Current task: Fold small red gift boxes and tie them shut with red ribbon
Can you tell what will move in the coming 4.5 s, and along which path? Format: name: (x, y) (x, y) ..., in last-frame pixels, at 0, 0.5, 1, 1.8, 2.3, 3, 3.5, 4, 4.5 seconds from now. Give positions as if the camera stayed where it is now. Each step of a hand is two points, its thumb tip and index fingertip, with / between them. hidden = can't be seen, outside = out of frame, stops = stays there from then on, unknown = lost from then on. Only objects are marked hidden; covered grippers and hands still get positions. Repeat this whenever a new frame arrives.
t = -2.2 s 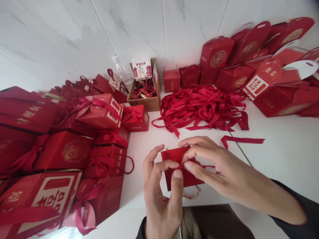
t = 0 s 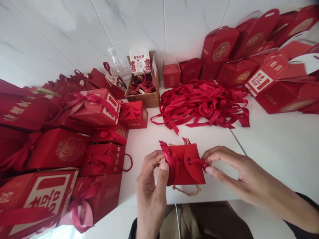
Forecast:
small red gift box with rope handles: (185, 165) (185, 165) (186, 166) (187, 167) (191, 170) (195, 179) (182, 175) (179, 176) (186, 175)
red satin ribbon: (182, 163) (182, 162) (183, 163) (183, 162) (191, 162) (187, 142) (172, 141) (177, 152) (170, 164)
left hand: (164, 161)/(168, 158) (164, 162)/(167, 156) (156, 158)/(158, 160) (151, 156)/(157, 157) (143, 161)/(149, 162) (162, 145)/(180, 156) (196, 162)/(189, 152) (167, 143)/(179, 149) (177, 159)/(189, 153)
right hand: (206, 165)/(206, 169) (203, 162)/(203, 167) (204, 158)/(202, 157) (216, 151)/(212, 149) (225, 144)/(227, 136) (194, 145)/(193, 141) (184, 151)/(179, 146) (210, 141)/(201, 139) (182, 153)/(172, 153)

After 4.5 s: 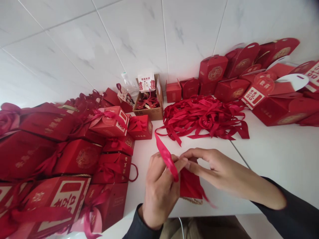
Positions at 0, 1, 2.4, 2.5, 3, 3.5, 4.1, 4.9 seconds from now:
red satin ribbon: (174, 171) (185, 173) (187, 171) (189, 171) (185, 171) (183, 173) stops
left hand: (180, 167)/(189, 161) (167, 176)/(171, 173) (168, 163)/(170, 156) (171, 165)/(174, 158) (162, 159)/(154, 148) (158, 167)/(161, 164) (156, 171)/(157, 166) (164, 172)/(166, 174)
right hand: (184, 161)/(176, 161) (196, 165)/(201, 168) (209, 168)/(208, 170) (208, 168)/(208, 171) (203, 164)/(201, 167) (203, 167)/(204, 170) (200, 175)/(206, 184) (199, 173)/(205, 181)

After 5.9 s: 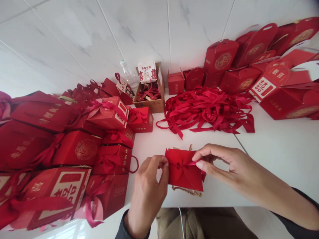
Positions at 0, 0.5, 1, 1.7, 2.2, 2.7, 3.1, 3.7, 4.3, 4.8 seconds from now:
small red gift box with rope handles: (184, 169) (183, 167) (185, 167) (184, 165) (184, 167) (192, 172) (196, 174) (199, 175) (196, 174) (195, 174)
red satin ribbon: (182, 165) (182, 162) (177, 158) (181, 159) (181, 158) (192, 169) (192, 168) (190, 163) (190, 167) (185, 163)
left hand: (163, 162)/(167, 163) (167, 159)/(170, 161) (170, 159)/(176, 154) (173, 159)/(174, 160) (181, 160)/(182, 153) (187, 169)/(192, 169) (180, 164)/(182, 164) (184, 154)/(183, 161) (192, 156)/(196, 169) (194, 159)/(198, 173)
right hand: (197, 161)/(194, 164) (194, 158)/(194, 161) (181, 155)/(178, 158) (192, 155)/(190, 158) (187, 154)/(185, 158) (202, 161)/(204, 163) (209, 166)/(205, 166) (194, 159)/(195, 163) (195, 164)/(190, 166) (198, 163)/(192, 163)

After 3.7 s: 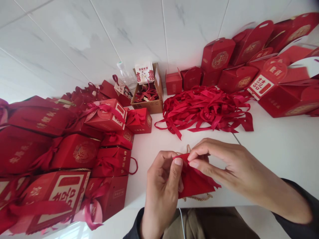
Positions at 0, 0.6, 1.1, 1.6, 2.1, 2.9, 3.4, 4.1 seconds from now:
small red gift box with rope handles: (195, 177) (193, 176) (191, 175) (191, 175) (189, 175) (191, 175) (187, 174) (184, 176)
red satin ribbon: (186, 164) (187, 168) (181, 164) (181, 162) (180, 165) (181, 171) (181, 171) (182, 167)
left hand: (181, 155)/(180, 162) (188, 157)/(194, 170) (190, 160)/(195, 174) (188, 160)/(191, 179) (179, 158)/(186, 161) (185, 172)/(185, 165) (176, 171)/(183, 162) (171, 173)/(177, 177)
right hand: (191, 161)/(192, 164) (191, 165)/(187, 168) (195, 164)/(188, 165) (191, 161)/(188, 162) (190, 167)/(190, 175) (187, 162)/(184, 168) (186, 168)/(186, 174) (188, 163)/(189, 169)

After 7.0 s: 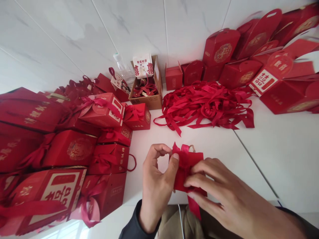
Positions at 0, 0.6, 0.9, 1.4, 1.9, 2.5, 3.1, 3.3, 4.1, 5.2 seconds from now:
small red gift box with rope handles: (188, 171) (179, 173) (179, 171) (180, 173) (180, 174) (179, 175) (179, 178) (179, 177) (181, 182) (181, 195)
red satin ribbon: (184, 166) (177, 167) (176, 168) (177, 168) (179, 169) (178, 170) (176, 172) (176, 170) (177, 175) (177, 186)
left hand: (173, 153)/(171, 152) (152, 149)/(143, 147) (152, 149)/(142, 148) (170, 185)/(171, 182) (173, 194)/(181, 197) (167, 163)/(166, 156) (156, 149)/(154, 150) (158, 169)/(155, 167) (167, 189)/(169, 191) (160, 197)/(161, 194)
right hand: (192, 190)/(186, 191) (188, 192)/(187, 186) (188, 193)/(188, 205) (183, 158)/(175, 156) (182, 153)/(180, 159) (186, 157)/(181, 153) (184, 157)/(185, 163) (186, 157)/(186, 161) (183, 158)/(181, 158) (191, 180)/(187, 168)

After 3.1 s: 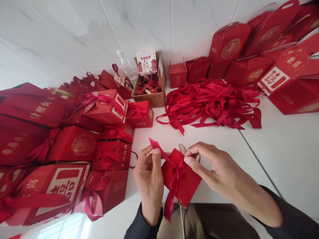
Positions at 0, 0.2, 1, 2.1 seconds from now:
small red gift box with rope handles: (181, 177) (181, 176) (183, 181) (183, 194)
red satin ribbon: (178, 171) (179, 169) (179, 174) (179, 185)
left hand: (158, 147)/(156, 148) (160, 168)/(157, 165) (169, 187)/(171, 189) (162, 195)/(163, 192)
right hand: (187, 156)/(187, 162) (189, 156)/(189, 160) (186, 157)/(183, 157) (194, 179)/(190, 167)

